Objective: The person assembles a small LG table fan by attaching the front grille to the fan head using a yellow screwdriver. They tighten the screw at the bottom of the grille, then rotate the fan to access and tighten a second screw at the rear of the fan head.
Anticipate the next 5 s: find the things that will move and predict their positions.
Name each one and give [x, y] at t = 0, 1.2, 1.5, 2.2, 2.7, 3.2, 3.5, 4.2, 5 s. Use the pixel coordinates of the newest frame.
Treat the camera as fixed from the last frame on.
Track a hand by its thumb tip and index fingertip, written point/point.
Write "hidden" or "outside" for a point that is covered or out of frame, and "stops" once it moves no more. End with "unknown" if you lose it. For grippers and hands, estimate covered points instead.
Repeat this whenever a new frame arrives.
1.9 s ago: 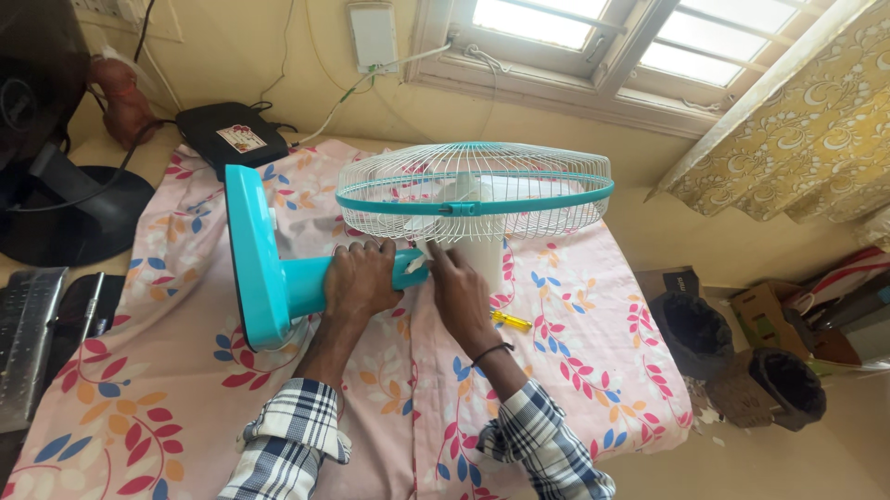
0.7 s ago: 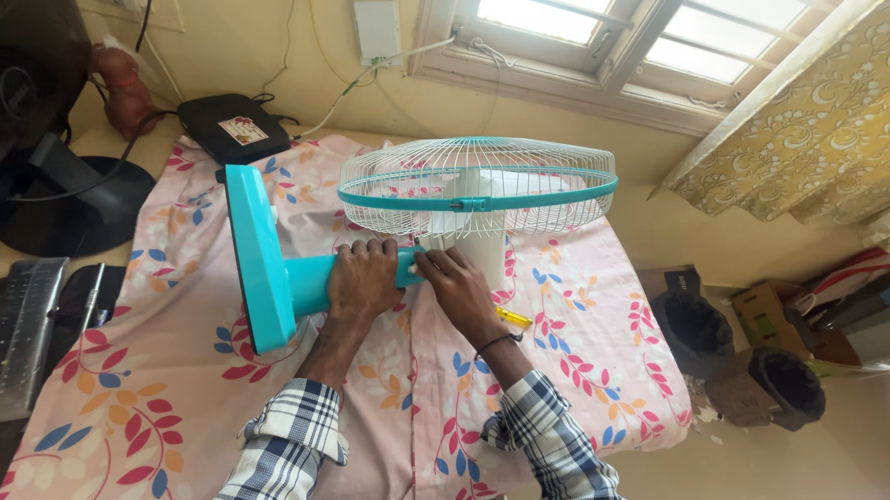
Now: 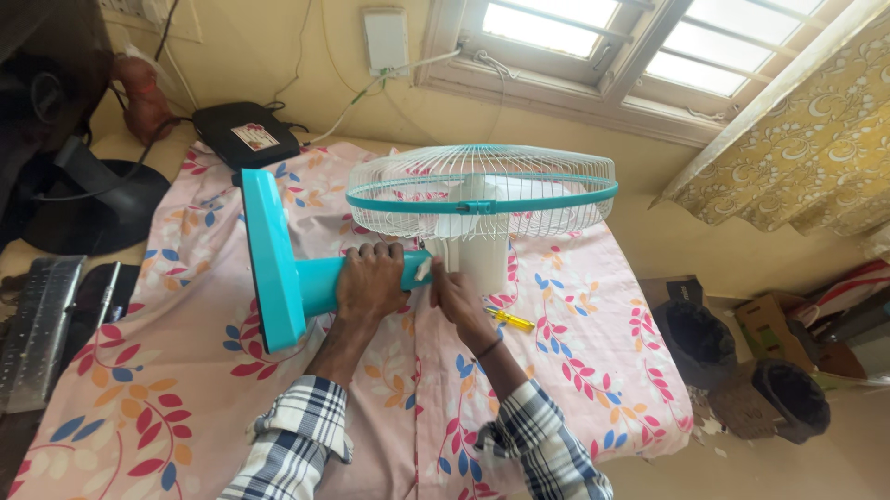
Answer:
right hand: [437, 258]/[434, 303] [429, 265]/[432, 268] [434, 283]/[425, 259] [425, 262]/[424, 266] [417, 275]/[430, 278] [429, 266]/[426, 304] [427, 286]/[421, 266] [435, 267]/[438, 259] [429, 261]/[431, 263]

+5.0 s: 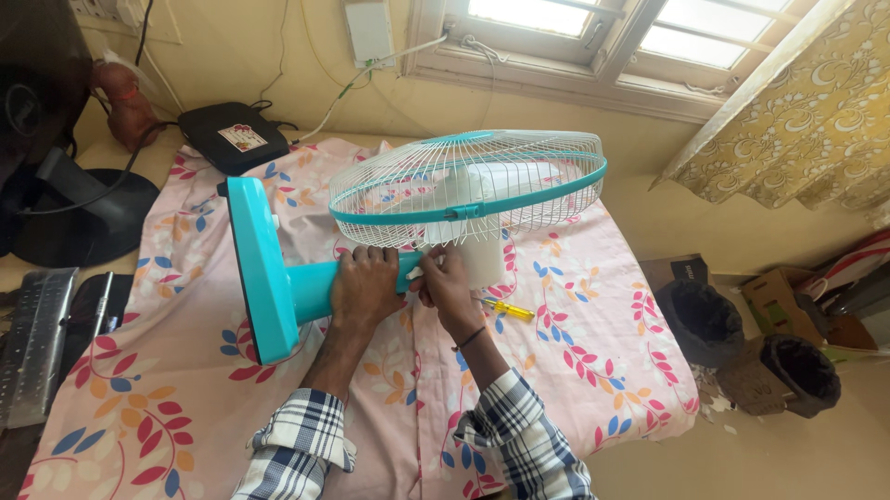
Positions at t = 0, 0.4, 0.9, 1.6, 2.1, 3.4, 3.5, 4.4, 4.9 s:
left hand: [400, 296]/[384, 262] [399, 297]/[384, 261] [398, 296]/[384, 261] [394, 286]/[379, 250] [389, 277]/[377, 255] [393, 289]/[380, 255] [392, 282]/[380, 254] stops
right hand: [424, 255]/[427, 257] [426, 273]/[429, 256] [413, 259]/[422, 276] [416, 268]/[405, 253] [413, 254]/[422, 246] [421, 274]/[420, 251] [417, 287]/[413, 256] [401, 251]/[416, 269] [403, 260]/[422, 281]

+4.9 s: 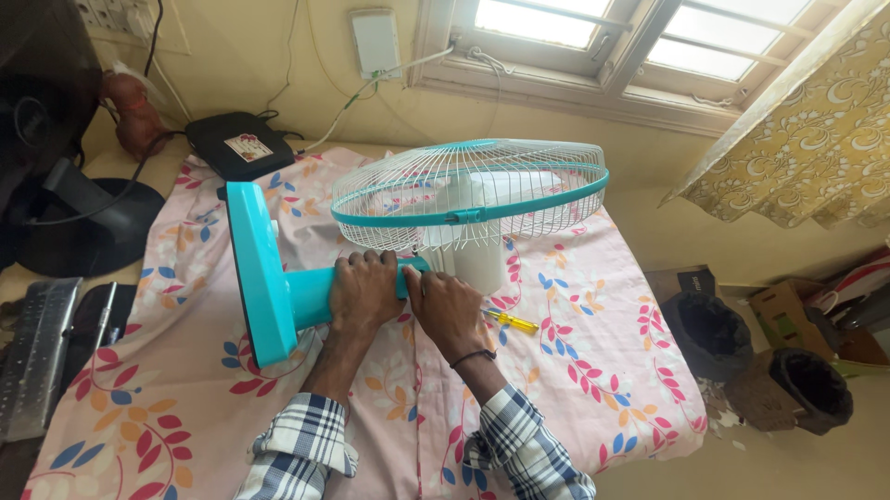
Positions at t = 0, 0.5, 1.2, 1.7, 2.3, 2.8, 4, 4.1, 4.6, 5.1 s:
left hand: [390, 288]/[382, 266] [396, 279]/[381, 265] [398, 299]/[382, 265] stops
right hand: [406, 272]/[424, 293] [411, 265]/[424, 294] [431, 294]/[406, 266] [422, 284]/[402, 259] [435, 278]/[412, 272] [431, 287]/[408, 266] [409, 269]/[404, 269] [410, 268]/[404, 267] [421, 278]/[404, 266] [422, 278]/[402, 263]

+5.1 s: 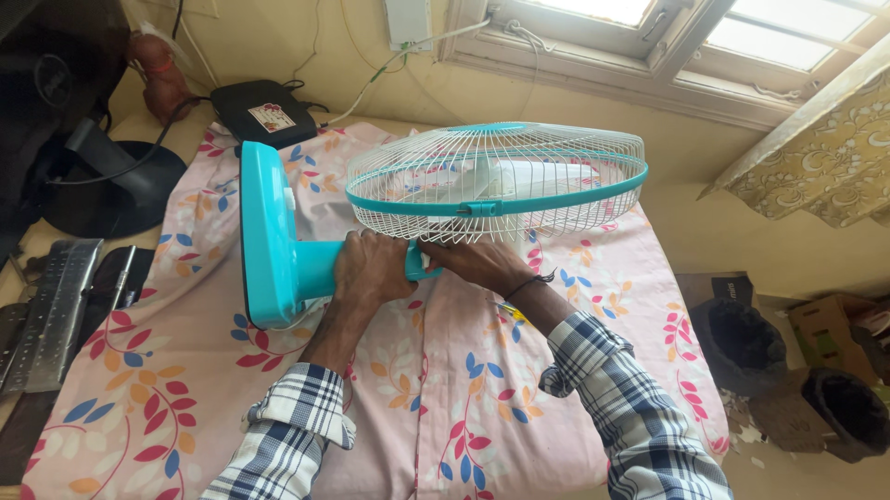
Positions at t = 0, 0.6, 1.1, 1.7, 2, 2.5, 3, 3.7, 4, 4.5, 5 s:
left hand: [407, 281]/[393, 263] [405, 280]/[393, 259] [406, 280]/[392, 253] [404, 278]/[390, 252] [423, 279]/[409, 241] [436, 262]/[409, 235] [433, 252]/[410, 236] [442, 283]/[414, 232] [437, 263]/[419, 241] [434, 258]/[424, 244] [433, 258]/[426, 241]
right hand: [436, 261]/[416, 244] [430, 259]/[422, 250] [426, 262]/[426, 249] [453, 270]/[459, 241] [513, 269]/[514, 253] [513, 273]/[522, 255] [512, 273]/[523, 254] [485, 274]/[525, 246] [479, 276]/[530, 241] stops

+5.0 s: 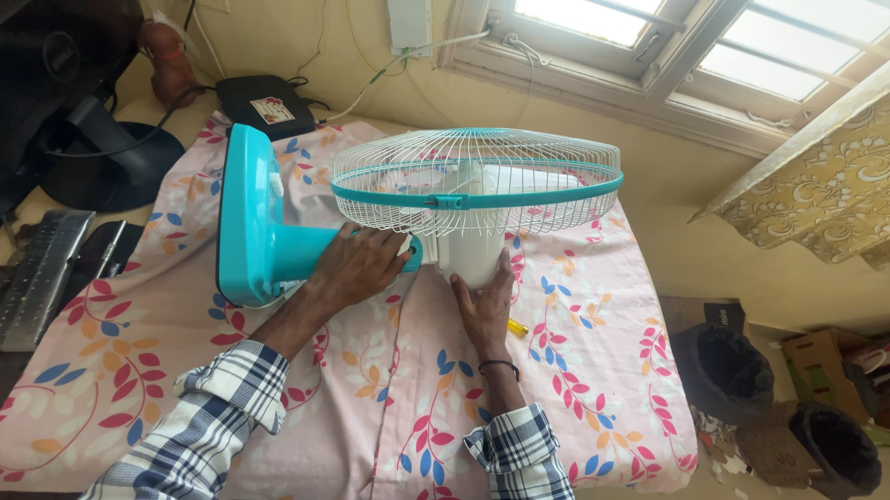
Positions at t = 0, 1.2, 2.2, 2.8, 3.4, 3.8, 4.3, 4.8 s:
yellow screwdriver: [516, 328] [516, 328] [516, 328] [516, 328] [516, 328] [516, 328] [485, 313] [489, 306]
left hand: [407, 257]/[402, 239] [360, 282]/[354, 243] [364, 287]/[355, 243] [365, 288]/[354, 243] [363, 287]/[352, 242] [364, 283]/[353, 238] [367, 285]/[358, 229] [331, 342]/[323, 309]
right hand: [453, 278]/[505, 247] [426, 293]/[437, 267] [408, 269]/[400, 244] [405, 266]/[407, 255] [392, 274]/[395, 239] [452, 289]/[462, 264] [499, 284]/[500, 283] [484, 282]/[476, 293]

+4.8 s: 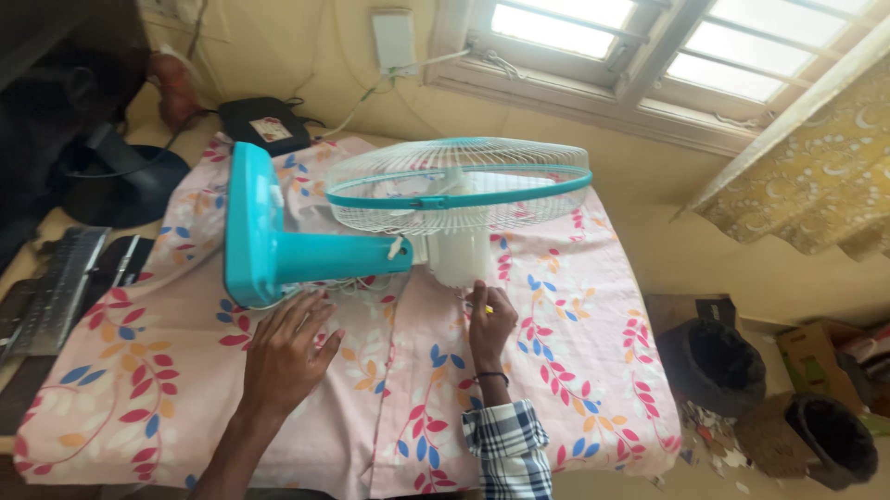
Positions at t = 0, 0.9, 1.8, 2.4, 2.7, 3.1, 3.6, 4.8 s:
teal and white table fan: [407, 222] [407, 222] [407, 222] [407, 222] [407, 222] [407, 222] [415, 228] [429, 226]
yellow screwdriver: [487, 308] [489, 314] [486, 317] [495, 311] [533, 319] [504, 281] [489, 288] [524, 273]
left hand: [338, 335]/[331, 306] [240, 295]/[213, 267] [245, 306]/[241, 296] [258, 306]/[244, 289] [266, 308]/[249, 302] [245, 310]/[250, 299] [248, 309]/[240, 299] [293, 322]/[274, 313]
right hand: [479, 282]/[472, 293] [485, 321]/[500, 310] [481, 324]/[496, 312] [498, 318]/[508, 304] [520, 308]/[523, 314] [496, 272]/[497, 264] [479, 278]/[497, 260] [514, 263]/[512, 252]

